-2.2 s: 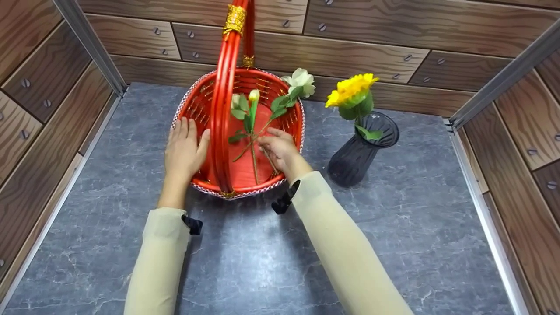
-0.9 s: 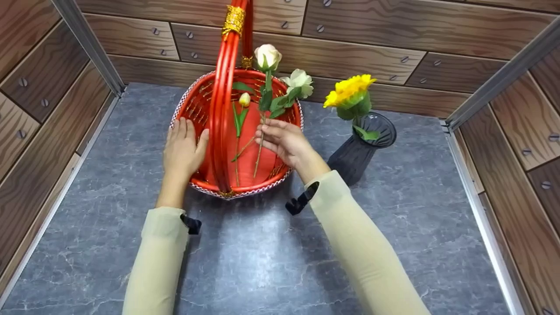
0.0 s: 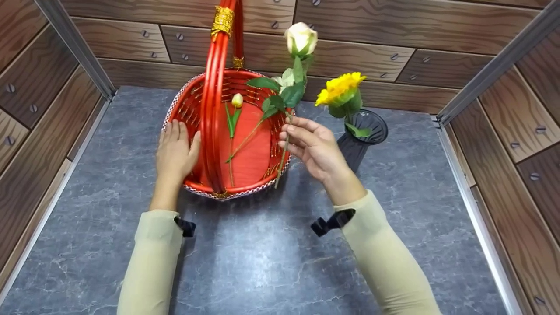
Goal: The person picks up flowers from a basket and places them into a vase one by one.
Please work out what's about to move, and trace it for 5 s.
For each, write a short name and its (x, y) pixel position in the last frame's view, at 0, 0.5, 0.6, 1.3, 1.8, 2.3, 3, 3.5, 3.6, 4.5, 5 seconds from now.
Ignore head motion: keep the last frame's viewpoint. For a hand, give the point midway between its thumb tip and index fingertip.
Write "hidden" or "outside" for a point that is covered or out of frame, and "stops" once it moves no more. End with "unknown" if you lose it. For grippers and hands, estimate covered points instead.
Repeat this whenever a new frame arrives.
peach rose: (292, 100) (335, 91) (344, 90) (398, 88) (428, 73) (432, 70) (402, 81) (381, 86) (378, 88) (378, 102) (376, 101)
right hand: (295, 130) (329, 130) (338, 129) (388, 123) (411, 106) (413, 101) (392, 113) (378, 120) (376, 121) (375, 120) (332, 128)

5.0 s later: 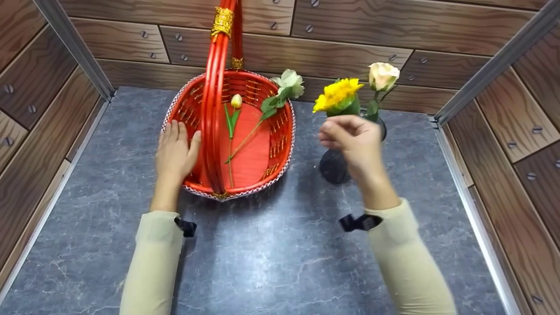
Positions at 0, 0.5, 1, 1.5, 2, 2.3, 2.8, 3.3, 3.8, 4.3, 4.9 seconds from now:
right hand: (331, 128) (276, 145) (249, 150) (239, 159) (238, 168) (239, 171) (239, 172) (239, 174) (241, 165) (239, 153) (239, 148)

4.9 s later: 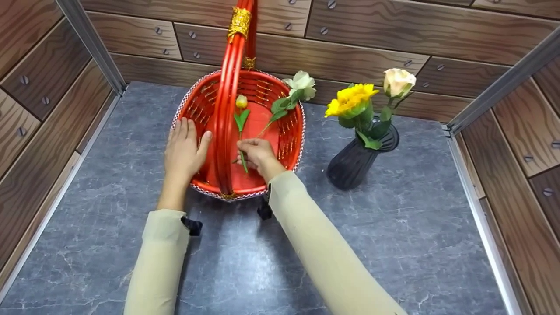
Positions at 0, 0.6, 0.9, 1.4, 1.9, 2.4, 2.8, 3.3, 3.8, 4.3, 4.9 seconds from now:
yellow tulip: (241, 132) (240, 131) (240, 128) (251, 121) (266, 121) (290, 129) (322, 127) (351, 122) (385, 114) (424, 106) (433, 106)
right hand: (248, 148) (247, 145) (249, 144) (259, 140) (274, 142) (299, 152) (330, 157) (358, 156) (386, 150) (414, 138) (425, 126)

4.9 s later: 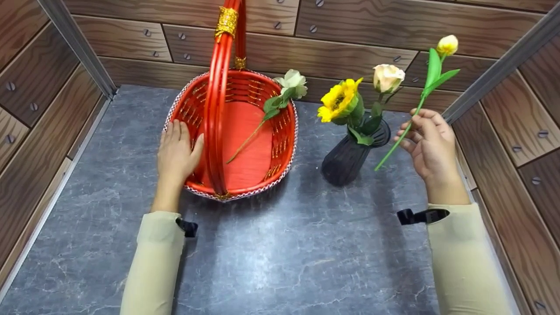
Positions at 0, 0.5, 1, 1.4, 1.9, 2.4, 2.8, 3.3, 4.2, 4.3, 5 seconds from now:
yellow tulip: (422, 100) (438, 87) (441, 81) (418, 91) (404, 98) (394, 104) (398, 113) (381, 124) stops
right hand: (415, 120) (426, 105) (427, 103) (404, 117) (396, 118) (391, 121) (395, 126) (393, 129) (347, 132) (337, 136) (288, 143)

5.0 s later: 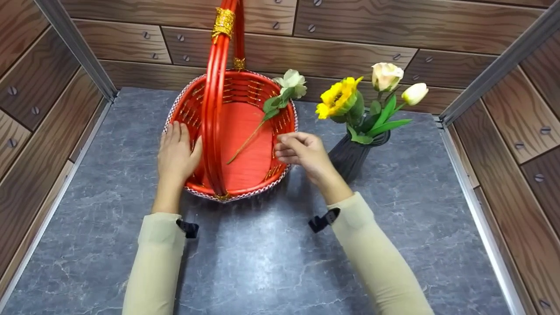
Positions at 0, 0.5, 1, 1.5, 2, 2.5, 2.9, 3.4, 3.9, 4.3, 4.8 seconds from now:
white rose: (265, 119) (265, 119) (265, 119) (265, 119) (265, 119) (265, 119) (268, 118) (268, 118) (272, 112) (270, 112) (278, 115)
right hand: (288, 143) (275, 136) (270, 135) (270, 133) (269, 134) (269, 133) (270, 133) (269, 132) (270, 131) (269, 133) (278, 139)

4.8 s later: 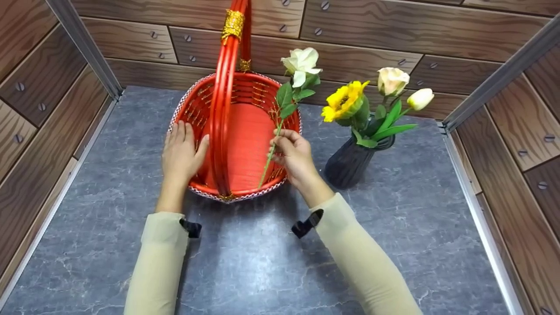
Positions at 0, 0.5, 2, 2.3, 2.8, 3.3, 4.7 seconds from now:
white rose: (283, 117) (298, 118) (404, 104) (434, 96) (456, 82) (443, 72) (379, 92)
right hand: (282, 141) (296, 148) (387, 135) (411, 126) (431, 111) (422, 106) (382, 123)

